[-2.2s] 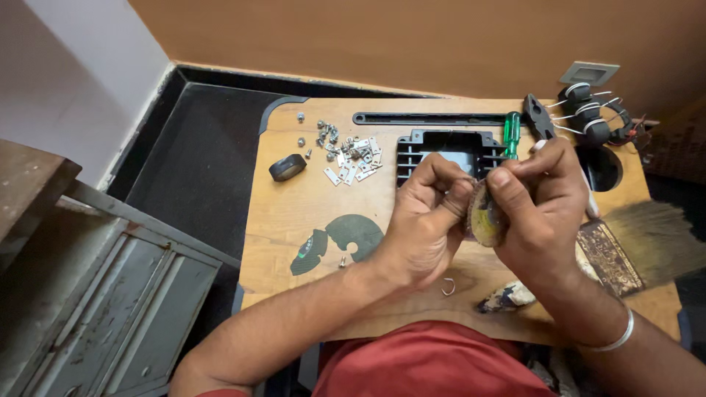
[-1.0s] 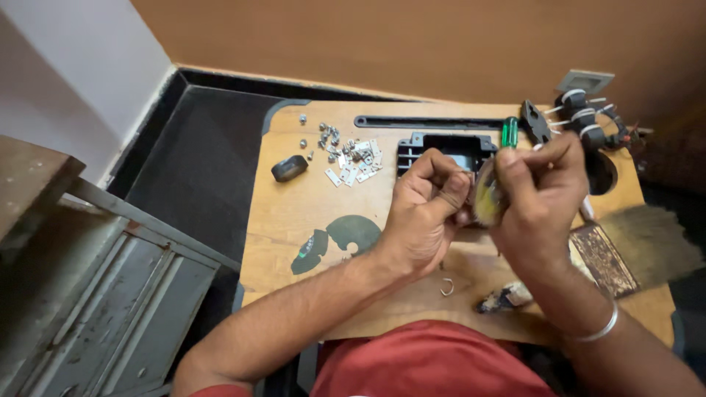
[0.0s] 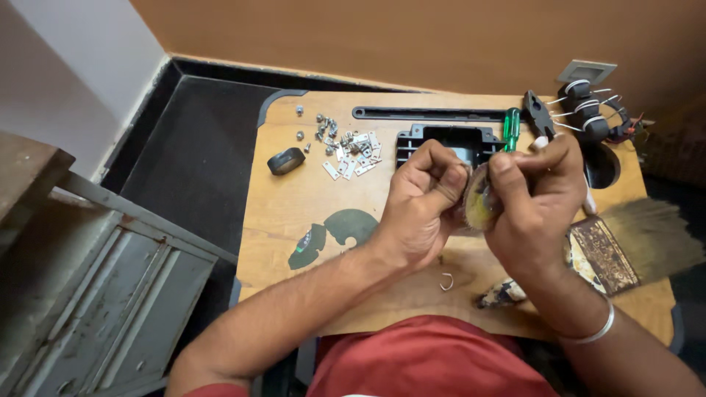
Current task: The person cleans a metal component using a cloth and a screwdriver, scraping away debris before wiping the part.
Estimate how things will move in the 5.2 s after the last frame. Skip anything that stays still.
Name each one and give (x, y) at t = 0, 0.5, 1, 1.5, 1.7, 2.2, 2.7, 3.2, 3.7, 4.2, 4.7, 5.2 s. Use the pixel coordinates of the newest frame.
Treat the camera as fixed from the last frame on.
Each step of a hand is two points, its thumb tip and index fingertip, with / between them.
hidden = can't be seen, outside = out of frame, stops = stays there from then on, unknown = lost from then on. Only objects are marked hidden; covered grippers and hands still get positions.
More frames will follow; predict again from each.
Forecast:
small abrasive disc with yellow label: (481, 198) (568, 141) (513, 212) (479, 233) (496, 215) (519, 227) (509, 227) (502, 232) (499, 233) (503, 235) (502, 230) (506, 223)
small flat metal plate with hole: (467, 187) (473, 195) (471, 195) (473, 195) (471, 201) (475, 208) stops
left hand: (460, 170)/(453, 176) (458, 178)/(461, 191) (461, 177)/(462, 189) (463, 181)/(467, 187) (461, 184)/(463, 193) (468, 189)/(466, 198) (473, 193)/(473, 202) (471, 191)/(474, 199) (470, 191)/(473, 200) (468, 191)/(471, 201) stops
right hand: (499, 166)/(526, 180) (592, 102)/(612, 109) (504, 185)/(522, 181) (482, 199)/(505, 197) (501, 185)/(524, 186) (521, 190)/(545, 196) (511, 197)/(532, 205) (504, 202)/(523, 204) (508, 196)/(530, 202) (507, 206)/(525, 202) (506, 202)/(526, 206) (506, 196)/(525, 194)

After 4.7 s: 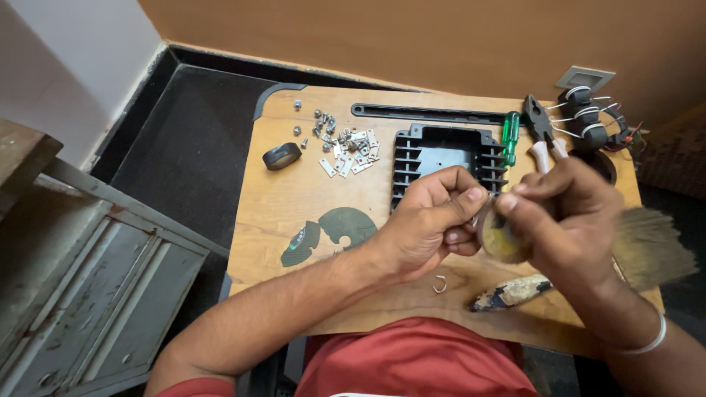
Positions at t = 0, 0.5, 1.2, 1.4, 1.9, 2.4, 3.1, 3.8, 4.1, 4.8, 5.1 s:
small abrasive disc with yellow label: (506, 229) (511, 222) (504, 239) (510, 227) (509, 228) (499, 239) (486, 241) (554, 217) (513, 229) (530, 196) (524, 180)
small flat metal plate with hole: (482, 208) (485, 205) (486, 211) (482, 214) (486, 209) (489, 206) (487, 205) (481, 204) (473, 194) (491, 179) (482, 169)
left hand: (476, 189)/(477, 200) (474, 187)/(474, 197) (479, 193)/(480, 203) (478, 192)/(477, 203) (479, 190)/(478, 201) (482, 194)/(480, 207) (476, 189)/(476, 200) (476, 189)/(475, 204) (464, 181)/(464, 189) (480, 191)/(488, 191) (473, 183)/(481, 184)
right hand: (512, 200)/(532, 205) (512, 194)/(532, 194) (509, 210)/(529, 214) (513, 200)/(533, 209) (514, 204)/(533, 203) (504, 212)/(522, 218) (494, 216)/(514, 220) (549, 178)/(544, 161) (485, 231)/(486, 171) (493, 196)/(511, 156) (508, 171)/(510, 147)

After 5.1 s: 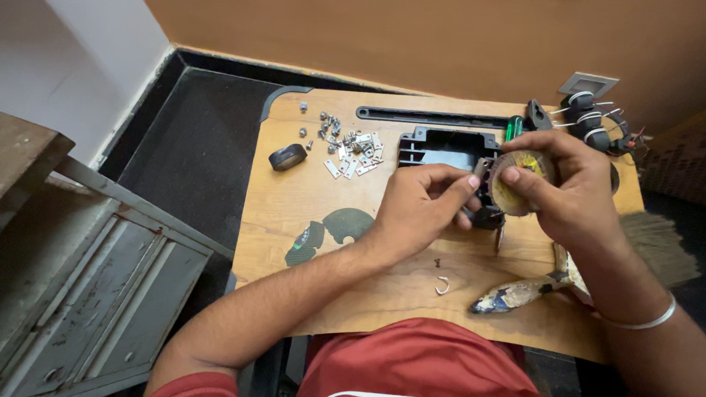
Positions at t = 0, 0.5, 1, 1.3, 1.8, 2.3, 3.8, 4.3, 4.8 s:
small abrasive disc with yellow label: (522, 182) (507, 199) (500, 205) (493, 214) (505, 201) (507, 202) (510, 190) (547, 214) (562, 215)
small flat metal plate with hole: (481, 171) (480, 170) (476, 175) (477, 177) (477, 176) (480, 172) (469, 169) (485, 211) (498, 207)
left hand: (472, 185)/(480, 186) (469, 178)/(479, 188) (463, 179)/(470, 195) (464, 180)/(473, 193) (466, 180)/(474, 195) (465, 181)/(474, 195) (463, 176)/(467, 153) (476, 218)/(484, 206) (492, 212)/(494, 198)
right hand: (507, 173)/(509, 150) (490, 189)/(508, 161) (486, 192)/(518, 176) (481, 201)/(514, 186) (496, 189)/(529, 176) (496, 189)/(531, 177) (506, 173)/(503, 166) (535, 195)/(530, 187) (568, 204)/(557, 191)

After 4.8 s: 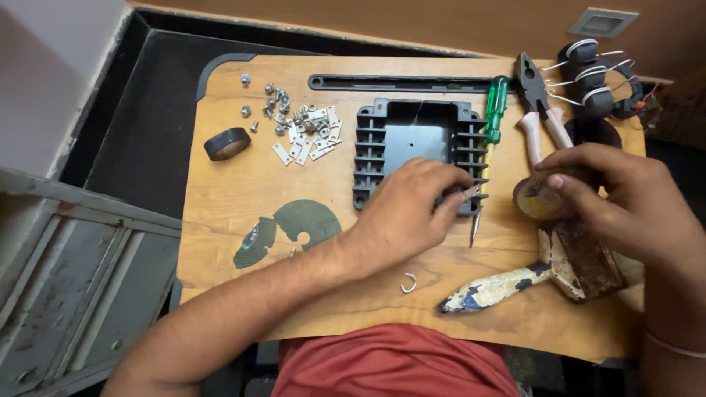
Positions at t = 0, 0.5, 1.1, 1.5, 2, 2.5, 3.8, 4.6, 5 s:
small abrasive disc with yellow label: (544, 196) (507, 214) stops
small flat metal plate with hole: (471, 192) (477, 171) (458, 149) (447, 127) (439, 106) (446, 122) (422, 137) (426, 152) (464, 46)
pliers with pink handles: (538, 106) (537, 111) (600, 84) (547, 164) (477, 174) (499, 184) (496, 189) (468, 216) (463, 178)
left hand: (464, 197)/(466, 181) (466, 176)/(469, 162) (445, 157)/(443, 139) (429, 141)/(417, 109) (423, 117)/(412, 91) (416, 122)/(418, 99) (407, 130)/(409, 153) (412, 142)/(402, 163) (471, 215)/(446, 152)
right hand: (552, 180)/(541, 165) (527, 173)/(576, 150) (636, 158)/(567, 123) (545, 218)/(514, 175) (512, 223)/(478, 195) (514, 187)/(528, 148) (535, 231)/(516, 210) (518, 247)/(509, 233) (477, 192)/(480, 197)

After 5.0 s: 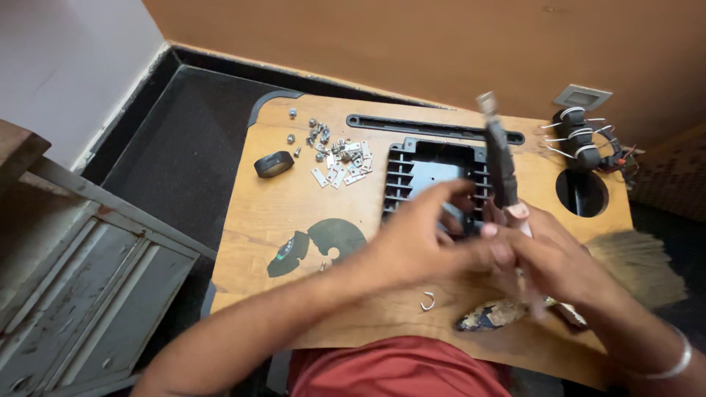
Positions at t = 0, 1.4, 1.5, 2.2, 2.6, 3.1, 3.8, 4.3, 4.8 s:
small abrasive disc with yellow label: (516, 252) (516, 252) (516, 252) (512, 252) (512, 259) (522, 237) (508, 252) (485, 263) (442, 254)
small flat metal plate with hole: (487, 104) (454, 243) (448, 244) (429, 270) (432, 272) (433, 264) (436, 246) (432, 256) (430, 255)
pliers with pink handles: (506, 198) (378, 254) (379, 253) (368, 251) (365, 249) (366, 247) (370, 230) (367, 233) (372, 228)
black ribbed plastic housing: (437, 185) (426, 171) stops
left hand: (492, 243)/(468, 189) (328, 282)/(331, 262) (328, 275)/(329, 260) (315, 229)/(318, 225) (308, 240)/(304, 233) (306, 244)/(305, 229) (306, 227)/(312, 212) (301, 233)/(315, 210) (305, 223)/(316, 213)
right hand: (490, 229)/(491, 234) (453, 222)/(445, 134) (479, 222)/(465, 164) (511, 283)/(511, 223) (515, 286)/(506, 225) (566, 219)/(504, 205) (511, 250)/(518, 261) (495, 279)/(514, 284) (459, 279)/(431, 258)

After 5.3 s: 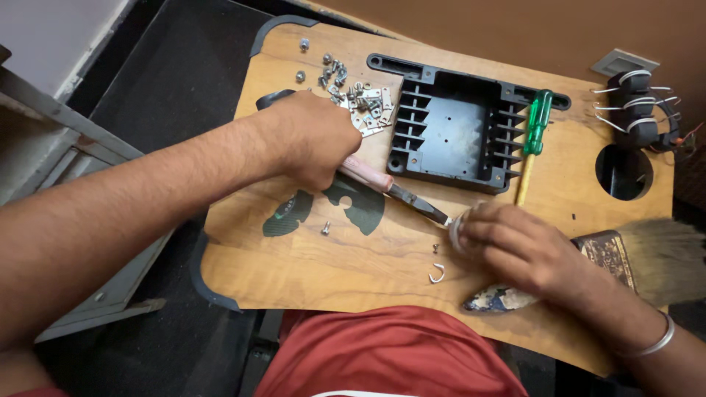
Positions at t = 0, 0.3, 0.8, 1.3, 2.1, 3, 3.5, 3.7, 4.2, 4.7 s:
small abrasive disc with yellow label: (467, 233) (462, 238) (447, 244) (446, 244) (447, 238) (457, 247) (454, 243) (456, 245) (457, 250) (469, 248)
left hand: (316, 173)/(324, 158) (318, 172)/(326, 157) (321, 164)/(328, 150) (321, 165)/(330, 151) (326, 161)/(336, 150) (325, 164)/(336, 152) (330, 159)/(340, 147) (331, 161)/(341, 146) (331, 158)/(340, 144) (330, 160)/(337, 149)
right hand: (472, 253)/(480, 244) (470, 258)/(465, 244) (461, 265)/(453, 250) (467, 271)/(450, 249) (474, 267)/(454, 246) (477, 274)/(454, 250) (478, 274)/(463, 256) (479, 276)/(462, 252) (478, 274)/(465, 257) (484, 269)/(469, 254)

